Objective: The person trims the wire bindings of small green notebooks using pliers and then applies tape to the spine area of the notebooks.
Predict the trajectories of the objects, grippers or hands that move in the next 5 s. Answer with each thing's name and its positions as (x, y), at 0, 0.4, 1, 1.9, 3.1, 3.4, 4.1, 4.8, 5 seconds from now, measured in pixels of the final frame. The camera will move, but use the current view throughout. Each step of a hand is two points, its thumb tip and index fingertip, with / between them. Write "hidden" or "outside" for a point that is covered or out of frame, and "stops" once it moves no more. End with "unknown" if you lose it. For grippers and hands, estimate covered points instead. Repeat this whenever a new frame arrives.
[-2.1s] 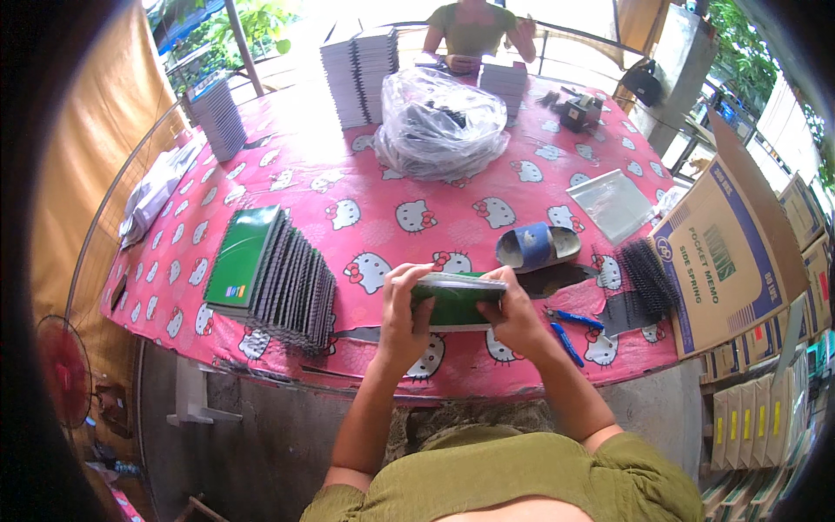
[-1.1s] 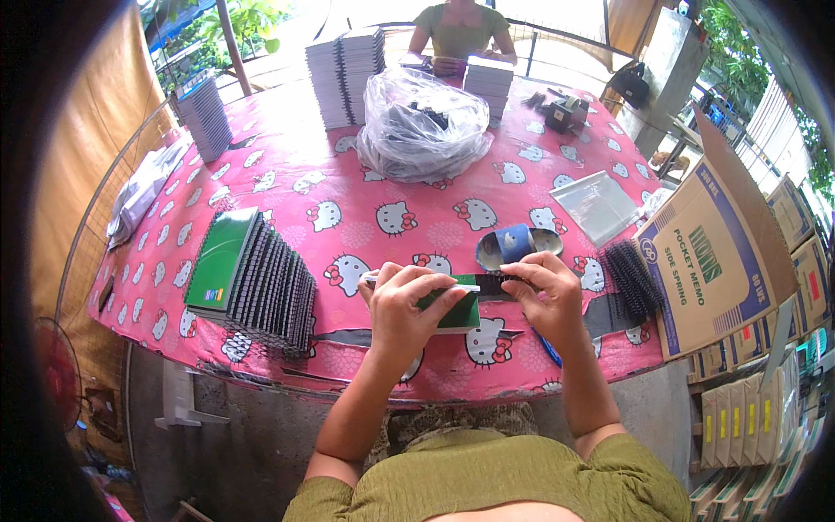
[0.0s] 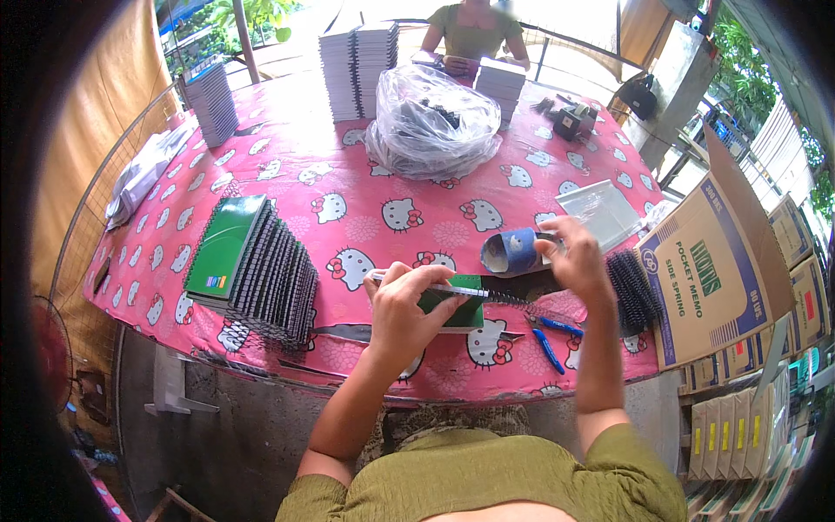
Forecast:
green pocket notebook: (428, 287) (433, 285) (444, 292) (439, 297) (445, 278) (411, 243) (437, 290) (440, 289) (415, 306)
blue slide sandal: (522, 252) (579, 254) (486, 249) (445, 247) (540, 265) stops
blue-handled pliers: (548, 334) (548, 334) (548, 334) (548, 334) (548, 334) (542, 337) (477, 349) (536, 340) (536, 340)
black spiral binding coil: (502, 299) (505, 297) (479, 290) (455, 289) (454, 258) (430, 236) (462, 289) (469, 293) (423, 264)
left hand: (457, 300)/(449, 274) (466, 298)/(449, 284) (455, 292)/(436, 241) (399, 288)/(393, 265) (419, 282)/(407, 272) (417, 291)/(399, 288) (441, 331)/(444, 319) (452, 329)/(454, 309) (412, 340)/(406, 318)
right hand: (530, 254)/(535, 236) (534, 263)/(532, 246) (506, 272)/(497, 248) (473, 266)/(461, 243) (563, 297)/(583, 269) (545, 356)/(561, 328) (483, 368)/(489, 338) (507, 351)/(519, 306) (447, 311)/(410, 299)

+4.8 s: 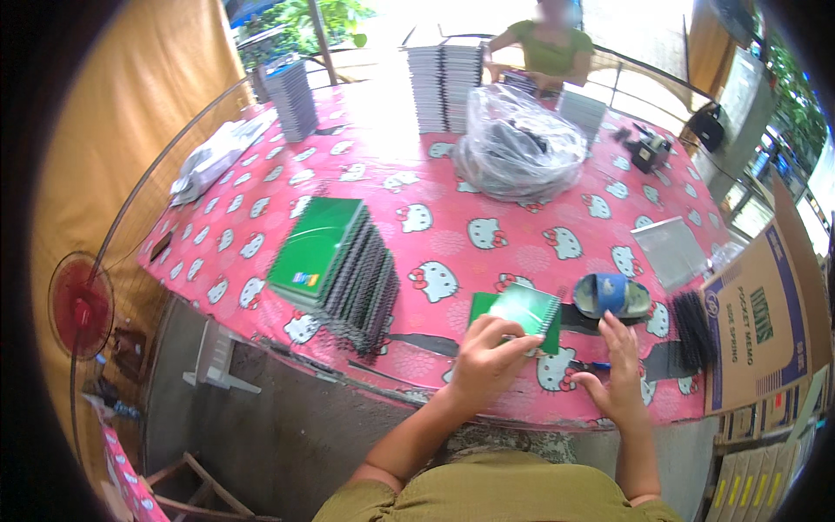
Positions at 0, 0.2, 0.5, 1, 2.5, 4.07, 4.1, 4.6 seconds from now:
green pocket notebook: (522, 313) (500, 327) (388, 192) (320, 243) (312, 245) stops
black spiral binding coil: (548, 320) (513, 288) (430, 216) (344, 262) (340, 253) stops
black spiral binding coil: hidden hidden hidden hidden hidden (660, 308) (646, 309) (582, 324)
left hand: (527, 352)/(533, 334) (493, 359)/(492, 338) (219, 314)/(221, 278) (262, 266)/(282, 254) (411, 334)/(422, 318) (523, 325)/(518, 313) (524, 325)/(519, 312) (533, 326)/(523, 313)
right hand: (572, 378)/(590, 336) (525, 335)/(495, 319) (425, 159)/(430, 129) (350, 207)/(350, 183) (493, 325)/(483, 309) (660, 311)/(661, 294) (646, 315)/(648, 297) (565, 331)/(565, 312)

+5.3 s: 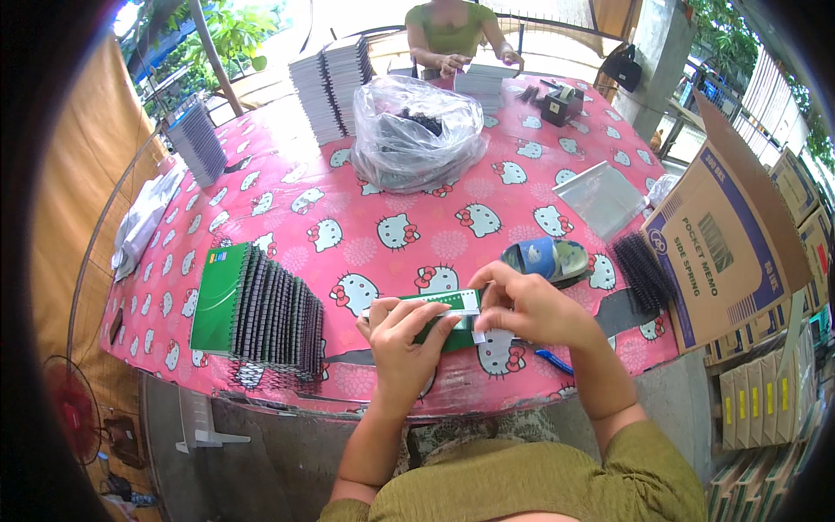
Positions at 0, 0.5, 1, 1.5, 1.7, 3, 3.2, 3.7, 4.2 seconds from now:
green pocket notebook: (420, 316) (423, 315) (425, 320) (424, 319) (423, 323) (435, 314) (411, 283) (434, 321) (435, 325)
blue slide sandal: (544, 260) (544, 260) (544, 260) (541, 241) (555, 243) (526, 244) (531, 260) stops
blue-handled pliers: (551, 358) (551, 358) (551, 358) (551, 358) (551, 358) (551, 358) (551, 358) (541, 355) (486, 378)
black spiral binding coil: (502, 311) (494, 308) (493, 314) (517, 314) (516, 320) (438, 299) (426, 277) (459, 323) (460, 328)
left hand: (456, 319)/(444, 308) (451, 322)/(442, 309) (448, 326)/(442, 311) (455, 328)/(432, 306) (456, 328)/(429, 300) (400, 320)/(386, 302) (411, 329)/(395, 322) (454, 366)/(444, 355) (456, 364)/(441, 360)
right hand: (483, 314)/(478, 299) (465, 324)/(478, 299) (466, 320)/(474, 310) (561, 270)/(564, 239) (534, 273)/(533, 244) (552, 259)/(555, 240) (566, 303)/(574, 271) (539, 374)/(545, 341) (492, 398)/(493, 358)

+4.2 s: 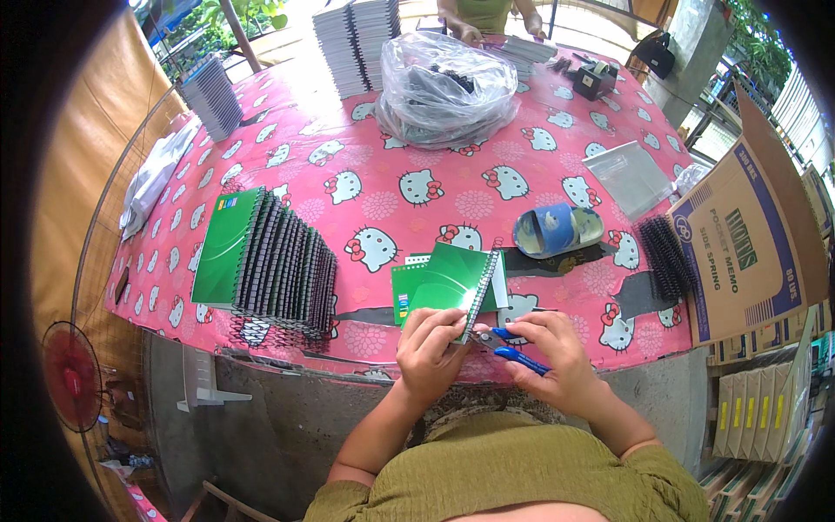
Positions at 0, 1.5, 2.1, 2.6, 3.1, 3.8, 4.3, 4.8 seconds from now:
green pocket notebook: (455, 287) (220, 246) stops
green pocket notebook: (431, 290) (469, 280) (449, 279) (434, 276) stops
blue-handled pliers: (511, 347) (577, 322) stops
black spiral binding coil: (481, 292) (196, 241) (196, 241) hidden hidden hidden hidden hidden
black spiral binding coil: hidden hidden hidden hidden (652, 227) (537, 276) (515, 277) (516, 284)
left hand: (475, 330)/(461, 324) (180, 269)/(172, 262) (435, 295)/(412, 247) (470, 285)/(464, 263) (477, 278)/(473, 263) (483, 282)/(475, 265) (477, 288)/(469, 263) (474, 287)/(464, 265)
right hand: (510, 369)/(515, 327) (497, 269)/(518, 250) (472, 289)/(489, 269) (482, 292)/(489, 265) (642, 232)/(647, 229) (515, 282)/(514, 265) (496, 279)/(502, 263) (480, 280)/(492, 273)

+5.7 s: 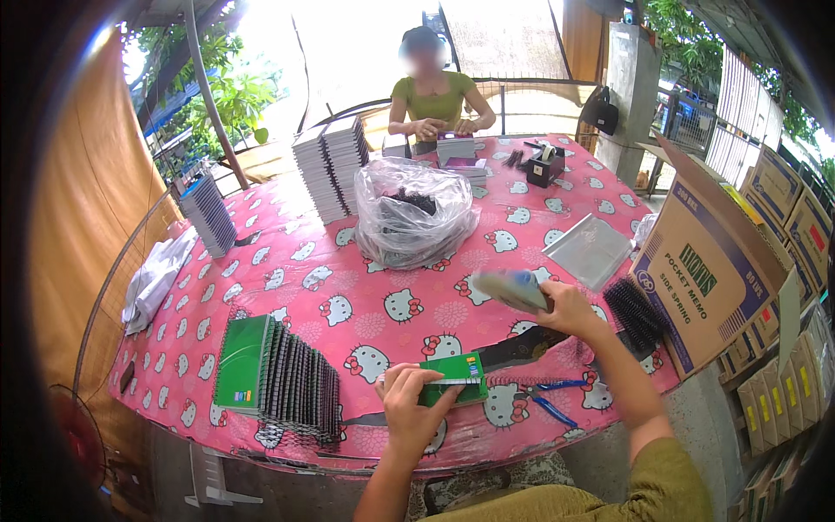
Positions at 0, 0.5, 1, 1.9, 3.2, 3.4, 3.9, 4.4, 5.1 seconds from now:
green pocket notebook: (431, 384) (442, 373) (446, 370) (451, 355) (431, 373) (431, 377) (433, 382) (445, 387) (449, 373)
blue slide sandal: (514, 290) (494, 330) (480, 316) (473, 321) stops
black spiral binding coil: (506, 381) (495, 369) (474, 361) (463, 341) (456, 373) (456, 376) (451, 387) (451, 383) (446, 363)
left hand: (456, 388)/(437, 374) (464, 378)/(443, 348) (440, 368)/(422, 353) (439, 357)/(427, 346) (437, 410)/(430, 410) (438, 412)/(431, 412) (438, 411)/(432, 409) (436, 393)/(432, 392) (438, 371)/(426, 355)
right hand: (536, 319)/(539, 301) (505, 348)/(498, 321) (490, 335)/(478, 316) (503, 307)/(503, 281) (460, 396)/(452, 384) (464, 395)/(452, 388) (457, 396)/(452, 385) (459, 381)/(455, 372) (467, 383)/(466, 354)

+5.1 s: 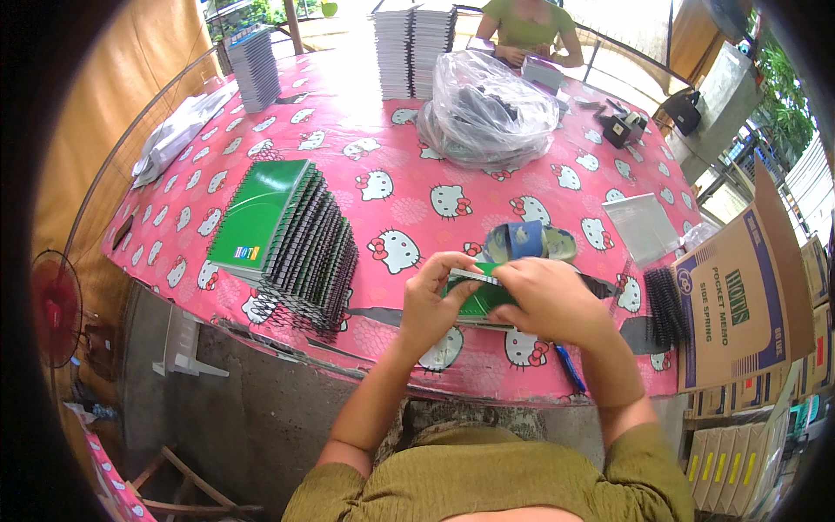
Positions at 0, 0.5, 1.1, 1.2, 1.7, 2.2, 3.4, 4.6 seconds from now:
green pocket notebook: (488, 290) (479, 288) (492, 291) (497, 283) (483, 270) (465, 241) (458, 283) (259, 216)
blue-handled pliers: (568, 363) (568, 363) (568, 363) (568, 363) (566, 351) (519, 320) (565, 375) (565, 375)
black spiral binding coil: (488, 278) (477, 276) (496, 277) (507, 274) (488, 255) (475, 238) hidden (286, 223)
left hand: (475, 284)/(469, 263) (455, 283)/(454, 262) (453, 287)/(450, 265) (457, 286)/(453, 264) (452, 269)/(444, 250) (460, 271)/(445, 262) (456, 319)/(436, 292) (406, 271)/(420, 277)
right hand: (505, 307)/(513, 275) (481, 314)/(489, 281) (519, 296)/(530, 264) (564, 309)/(579, 284) (555, 366)/(572, 338) (509, 341)/(526, 297) (478, 325)/(460, 282) (540, 288)/(534, 289)

